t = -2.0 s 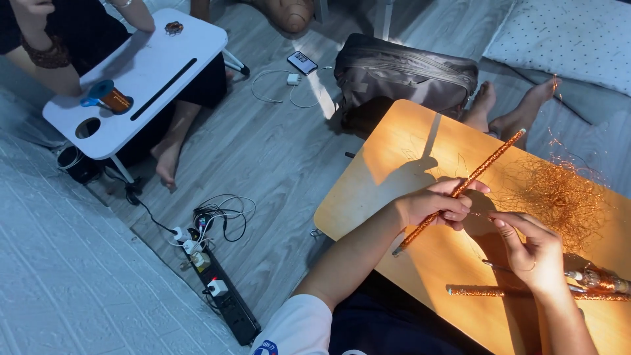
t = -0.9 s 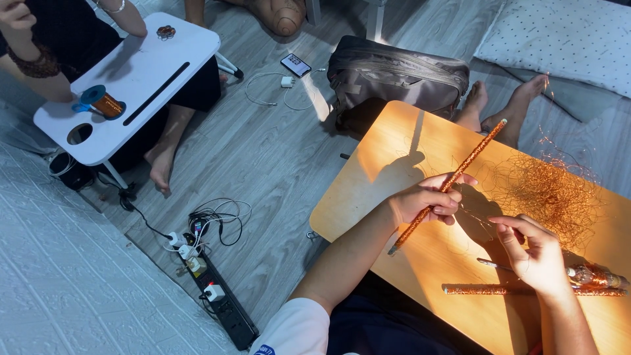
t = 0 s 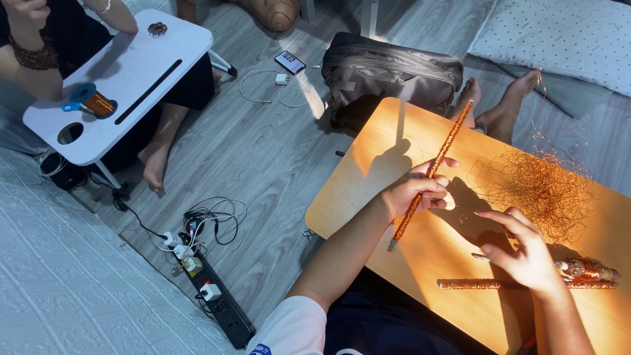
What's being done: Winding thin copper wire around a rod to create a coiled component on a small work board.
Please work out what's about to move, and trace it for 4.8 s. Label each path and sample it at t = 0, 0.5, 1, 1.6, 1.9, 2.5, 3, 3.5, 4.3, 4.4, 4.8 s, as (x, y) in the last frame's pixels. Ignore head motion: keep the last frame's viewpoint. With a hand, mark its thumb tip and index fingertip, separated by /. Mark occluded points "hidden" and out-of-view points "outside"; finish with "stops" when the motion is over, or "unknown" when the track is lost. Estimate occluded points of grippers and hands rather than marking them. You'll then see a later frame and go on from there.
copper-wound rod with loose wire end: (431, 176) (439, 180) (446, 182) (447, 184) (444, 181) (441, 183) stops
thin copper wire strand: (463, 209) (469, 213) (474, 218) (473, 214) (474, 214) (472, 219) (472, 219) (472, 218) (468, 214) (469, 214) (474, 214)
left hand: (438, 189)/(456, 165) (443, 197)/(463, 173) (449, 201)/(471, 178) (449, 200)/(471, 178) (450, 196)/(470, 175) (448, 197)/(467, 176) (447, 197)/(467, 178) (447, 198)/(466, 181) (445, 196)/(462, 177) (444, 197)/(462, 176) (452, 182)/(471, 177)
right hand: (483, 248)/(480, 215) (511, 220)/(493, 230) (497, 227)/(502, 241) (495, 225)/(499, 216) (495, 228)/(494, 225) (489, 236)/(493, 249) (491, 237)/(491, 236) (489, 237)/(487, 230) (491, 235)/(492, 227) (493, 235)/(494, 226) (501, 229)/(504, 222)

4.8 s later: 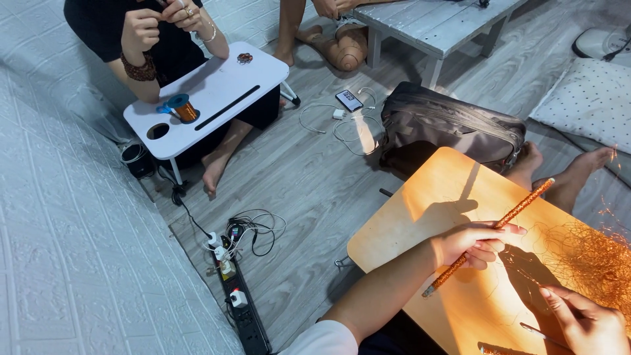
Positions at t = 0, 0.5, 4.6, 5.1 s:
copper-wound rod with loose wire end: (488, 237) (498, 239) (477, 235) (475, 234)
thin copper wire strand: (523, 273) (532, 274) (518, 255) (509, 260)
left hand: (502, 235)/(524, 233) (504, 237)/(526, 240) (501, 232)/(510, 233) (497, 231)/(502, 233)
right hand: (552, 297)/(555, 290) (563, 290)/(568, 288) unknown

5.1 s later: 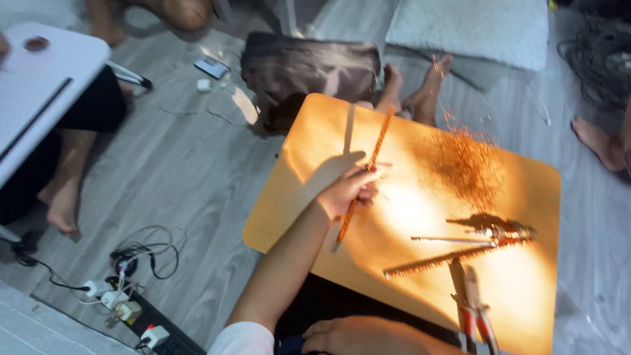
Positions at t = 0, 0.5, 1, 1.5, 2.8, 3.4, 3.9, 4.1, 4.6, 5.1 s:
copper-wound rod with loose wire end: (364, 179) (363, 174) (363, 176) (371, 180) (378, 175) (381, 177) (376, 177) (381, 164) stops
copper-wound rod: (456, 256) (456, 256) (444, 241) (435, 243) (446, 246) stops
pliers with red and grey handles: (475, 308) (474, 301) (465, 271) hidden (459, 267) stops
thin copper wire strand: (396, 192) (400, 191) (397, 192) (402, 190) (405, 181) (407, 187) (401, 188) (413, 183) (419, 192) (424, 188)
left hand: (380, 171)/(385, 170) (377, 166)/(393, 160) (378, 170)/(394, 165) (387, 177)/(402, 173) (386, 166)/(397, 166) (389, 172)/(400, 165) (385, 164)/(388, 172) (401, 171)/(386, 163) (406, 178)/(391, 174) (401, 183)/(389, 173)

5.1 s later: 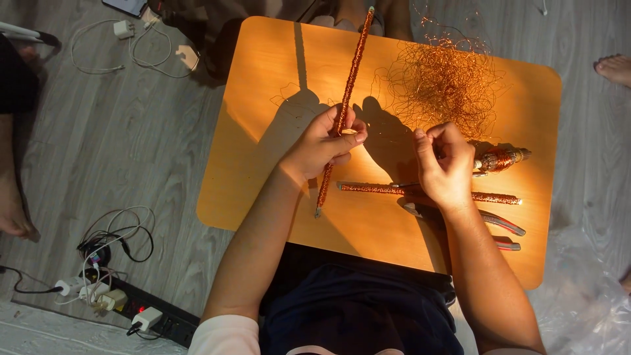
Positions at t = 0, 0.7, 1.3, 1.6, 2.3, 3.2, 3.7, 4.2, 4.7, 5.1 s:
copper-wound rod with loose wire end: (343, 113) (348, 122) (339, 121) (338, 116) (370, 131) (364, 132) (358, 135) (354, 136) stops
thin copper wire strand: (390, 138) (396, 141) (401, 138) (399, 133) (380, 151) (384, 146) (375, 150) (376, 150) (372, 148) (369, 147)
left hand: (364, 136)/(349, 126) (358, 138)/(352, 134) (347, 128)/(349, 116) (346, 127)/(348, 114) (373, 150)/(378, 132) (370, 151)/(373, 134) (366, 152)/(369, 138) (362, 145)/(369, 135) (359, 141)/(369, 136) (358, 136)/(370, 136)
right hand: (418, 132)/(420, 143) (434, 140)/(447, 160) (485, 123)/(472, 142) (471, 130)/(470, 144) (381, 159)/(388, 149) (389, 162)/(389, 157) (384, 160)/(383, 153) (387, 158)/(385, 149) (381, 159)/(380, 153) (379, 158)/(380, 152)

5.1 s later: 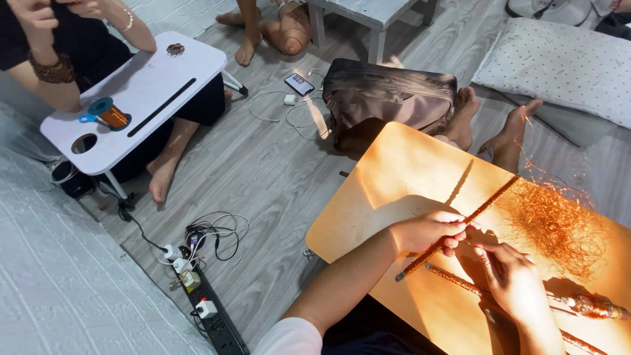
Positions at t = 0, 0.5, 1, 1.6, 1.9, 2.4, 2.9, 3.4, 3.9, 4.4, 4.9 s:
copper-wound rod with loose wire end: (457, 228) (461, 225) (461, 225) (457, 226) (462, 229) (458, 229) (453, 216) (449, 218) (445, 215) (431, 201) (429, 204)
left hand: (463, 225)/(475, 230) (460, 237)/(470, 233) (463, 237)/(478, 232) (464, 240)/(475, 230) (469, 245)/(477, 236) (464, 244)/(472, 236) (467, 220)/(470, 215) (469, 231)/(472, 215) (464, 223)/(466, 209) (448, 204)/(455, 189) (442, 199)/(457, 192)
right hand: (478, 254)/(480, 249) (471, 252)/(472, 245) (469, 258)/(470, 249) (472, 253)/(477, 250) (480, 255)/(484, 251) (480, 248)/(477, 239) (473, 250)/(474, 246) (483, 249)/(486, 249) (480, 246)/(490, 255) (488, 253)/(494, 265) (489, 266)/(487, 263)

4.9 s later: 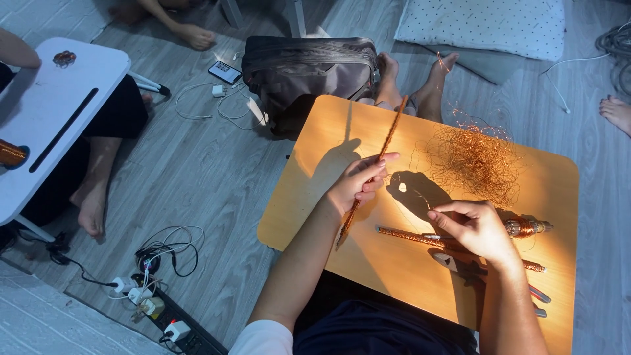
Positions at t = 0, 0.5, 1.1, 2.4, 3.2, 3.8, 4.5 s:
copper-wound rod with loose wire end: (372, 173) (397, 195) (398, 196) (403, 186) (411, 188) (408, 189) (397, 183)
thin copper wire strand: (419, 195) (402, 205) (411, 201) (403, 195) (397, 197) (405, 200) (404, 193)
left hand: (382, 165)/(395, 155) (404, 198)/(414, 188) (407, 202)/(416, 177) (400, 195)/(415, 167) (404, 202)/(422, 184) (400, 205)/(420, 175) (397, 195)/(412, 162)
right hand: (433, 219)/(432, 216) (400, 217)/(398, 187) (412, 203)/(418, 168) (410, 204)/(413, 197) (396, 209)/(404, 190) (408, 211)/(417, 188) (408, 198)/(411, 195)

